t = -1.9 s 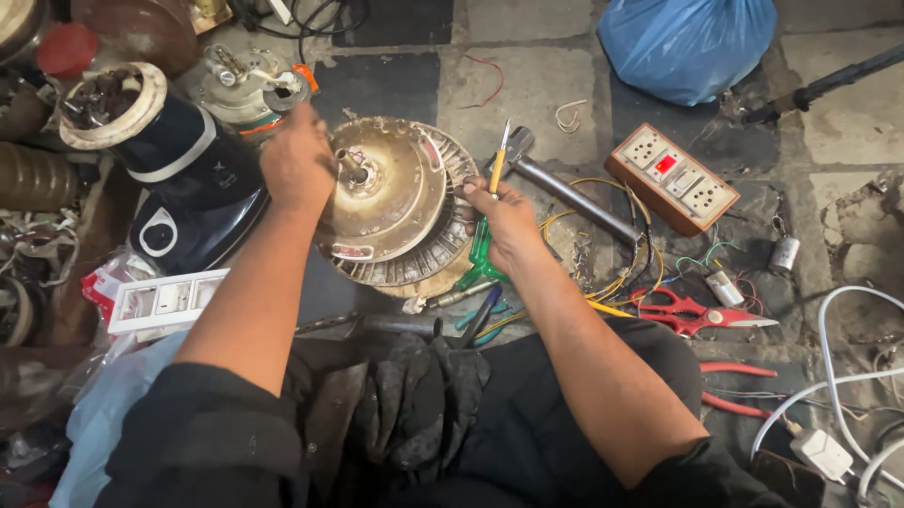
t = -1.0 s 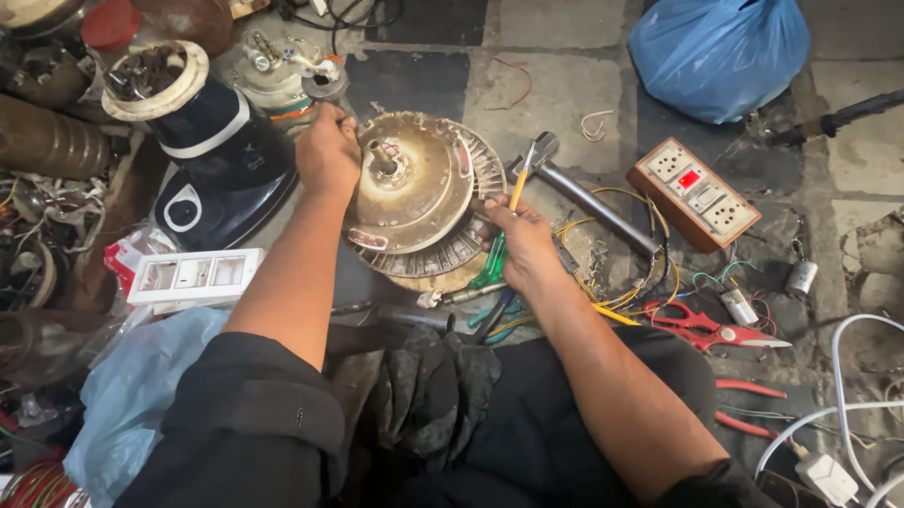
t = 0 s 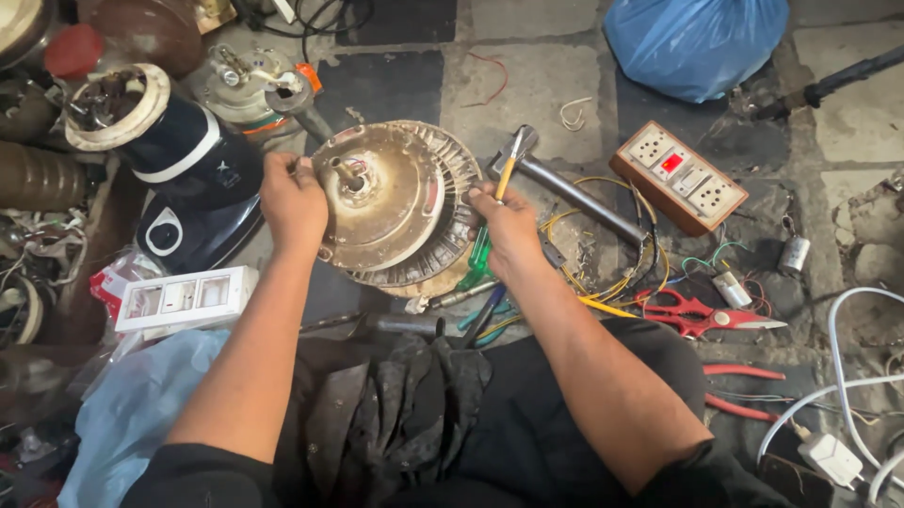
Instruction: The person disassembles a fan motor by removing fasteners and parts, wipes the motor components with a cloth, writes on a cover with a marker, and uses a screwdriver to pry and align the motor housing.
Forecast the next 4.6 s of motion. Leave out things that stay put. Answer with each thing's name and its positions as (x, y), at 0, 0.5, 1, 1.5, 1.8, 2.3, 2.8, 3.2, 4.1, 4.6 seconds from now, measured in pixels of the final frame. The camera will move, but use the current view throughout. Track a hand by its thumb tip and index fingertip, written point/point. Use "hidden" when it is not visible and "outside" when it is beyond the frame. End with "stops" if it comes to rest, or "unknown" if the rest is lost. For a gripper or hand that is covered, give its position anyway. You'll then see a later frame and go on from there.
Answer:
screwdriver with green handle and yellow shaft: (499, 198) (475, 213) (476, 212) (473, 205) (476, 209) (527, 223) (532, 224) (530, 227) (532, 225) (536, 222)
right hand: (473, 194)/(479, 192) (448, 215)/(452, 212) (448, 212)/(449, 213) (458, 196)/(455, 216) (460, 203)/(465, 216) (543, 237)/(545, 212) (552, 235)/(553, 216) (548, 239)/(548, 217) (554, 239)/(553, 218) (576, 207)/(585, 203)

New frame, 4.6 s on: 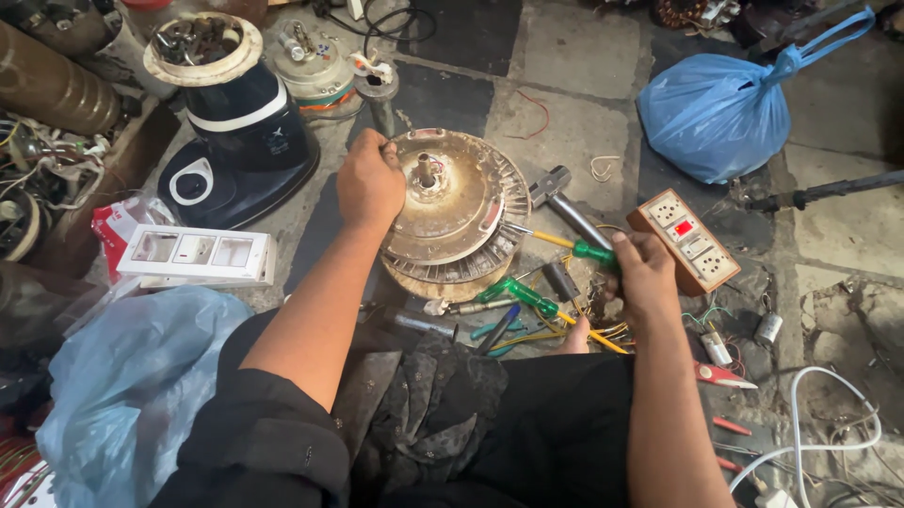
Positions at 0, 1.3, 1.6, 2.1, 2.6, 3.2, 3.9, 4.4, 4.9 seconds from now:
round brown ceiling fan motor: (445, 200) (446, 202) (447, 202) (446, 201) (447, 202) (433, 226) (433, 226) (440, 209) (442, 207)
screwdriver with green handle and yellow shaft: (572, 246) (574, 246) (574, 244) (574, 246) (576, 245) (576, 242) (594, 235) (570, 245) (574, 243)
left hand: (392, 147)/(383, 146) (393, 148)/(384, 146) (392, 149)/(383, 149) (392, 148)/(383, 149) (392, 138)/(382, 136) (567, 425)/(594, 421) (551, 340)/(563, 324) (399, 150)/(389, 143) (400, 159)/(389, 155)
right hand: (616, 239)/(620, 238) (624, 245)/(618, 242) (622, 248)/(622, 236) (621, 244)/(620, 236) (620, 242)/(618, 239) (624, 239)/(617, 245) (644, 241)/(645, 231) (612, 249)/(612, 240) (625, 247)/(621, 233)

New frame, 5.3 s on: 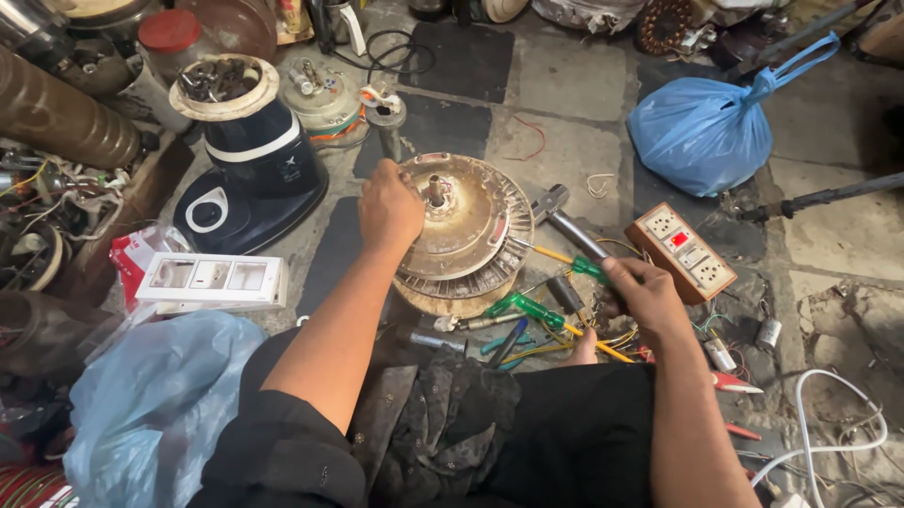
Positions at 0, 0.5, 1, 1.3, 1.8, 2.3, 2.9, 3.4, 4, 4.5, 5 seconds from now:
screwdriver with green handle and yellow shaft: (572, 261) (570, 266) (569, 269) (565, 275) (580, 273) (524, 313) (531, 311) (517, 357) (504, 358) stops
left hand: (408, 178)/(398, 175) (412, 177)/(403, 174) (410, 178)/(402, 176) (407, 181)/(398, 174) (389, 235)/(377, 224) (484, 311)/(489, 308) (475, 316)/(482, 319) (445, 290)/(453, 287) (449, 294)/(461, 296) stops
right hand: (604, 268)/(602, 266) (581, 264)/(576, 265) (564, 269)/(557, 248) (553, 268)/(544, 264) (572, 282)/(580, 264) (500, 326)/(501, 304) (508, 328)/(520, 306) (516, 384)/(518, 343) (504, 383)/(507, 343) stops

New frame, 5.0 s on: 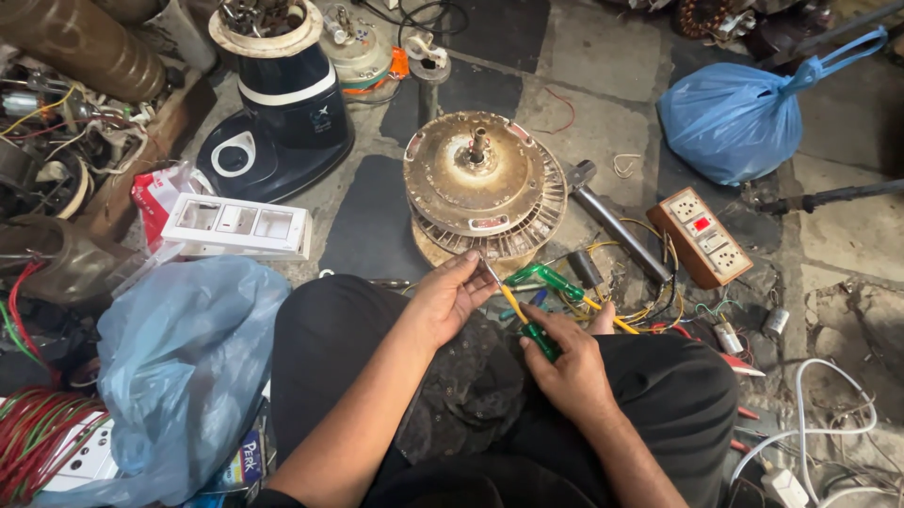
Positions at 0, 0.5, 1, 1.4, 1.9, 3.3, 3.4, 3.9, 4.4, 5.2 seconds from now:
screwdriver with green handle and yellow shaft: (524, 319) (526, 312) (540, 271) (538, 285) (573, 252) (557, 221) stops
left hand: (472, 255)/(481, 256) (482, 256)/(491, 259) (491, 256)/(496, 259) (502, 268)/(508, 269) (497, 161)/(461, 108) (494, 146)/(440, 121) stops
right hand: (525, 343)/(529, 307) (530, 330)/(528, 303) (517, 281)/(525, 262) (520, 285)/(524, 270) (551, 257)/(557, 246) (537, 209)/(539, 209) stops

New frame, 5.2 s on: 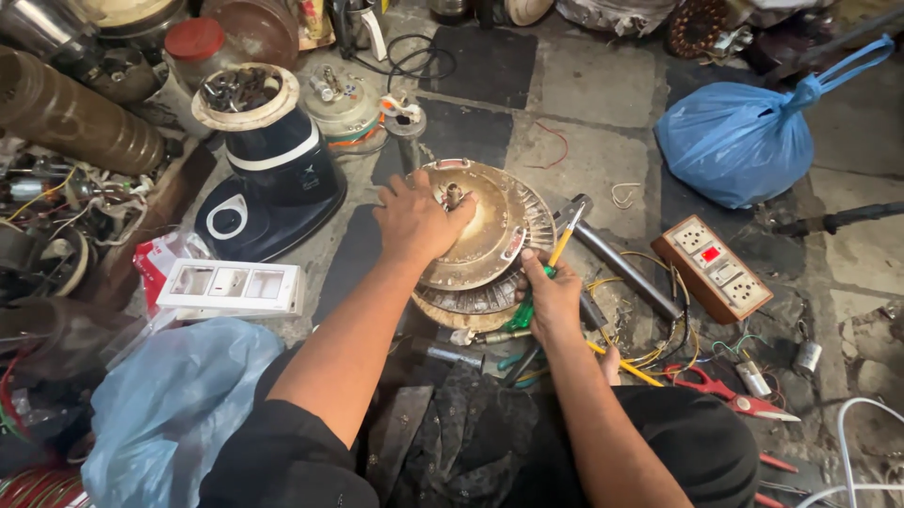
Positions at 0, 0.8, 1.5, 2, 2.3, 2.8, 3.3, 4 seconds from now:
screwdriver with green handle and yellow shaft: (552, 264) (550, 262) (540, 256) (594, 299) (588, 294) (584, 291) (594, 267) (588, 273)
right hand: (527, 254)/(527, 255) (527, 250)/(524, 254) (529, 243)/(521, 260) (594, 306)/(593, 282) (586, 309)/(586, 286) (584, 308)/(583, 280) (643, 259)/(645, 255) (637, 275)/(641, 266)

